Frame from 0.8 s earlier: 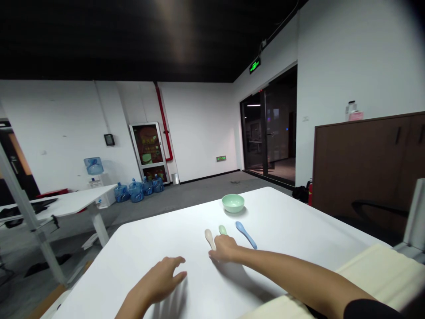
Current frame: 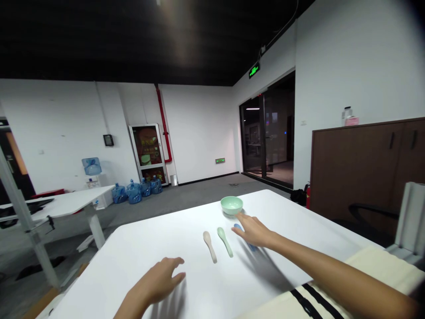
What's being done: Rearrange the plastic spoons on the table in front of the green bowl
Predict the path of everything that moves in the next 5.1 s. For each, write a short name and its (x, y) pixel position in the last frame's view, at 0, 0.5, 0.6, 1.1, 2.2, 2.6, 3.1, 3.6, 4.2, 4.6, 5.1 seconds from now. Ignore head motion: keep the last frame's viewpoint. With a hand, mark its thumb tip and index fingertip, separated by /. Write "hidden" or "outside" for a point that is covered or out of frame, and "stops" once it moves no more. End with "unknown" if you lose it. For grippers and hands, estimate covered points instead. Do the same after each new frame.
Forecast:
beige plastic spoon: (210, 245) (210, 245) (210, 245) (210, 245) (210, 245) (210, 245) (210, 245) (209, 246) (228, 230) (232, 235) (231, 239)
right hand: (234, 228)/(233, 217) (238, 231)/(237, 221) (238, 231)/(237, 221) (238, 231)/(239, 223) (235, 231)/(239, 229) (225, 230)/(230, 233) unknown

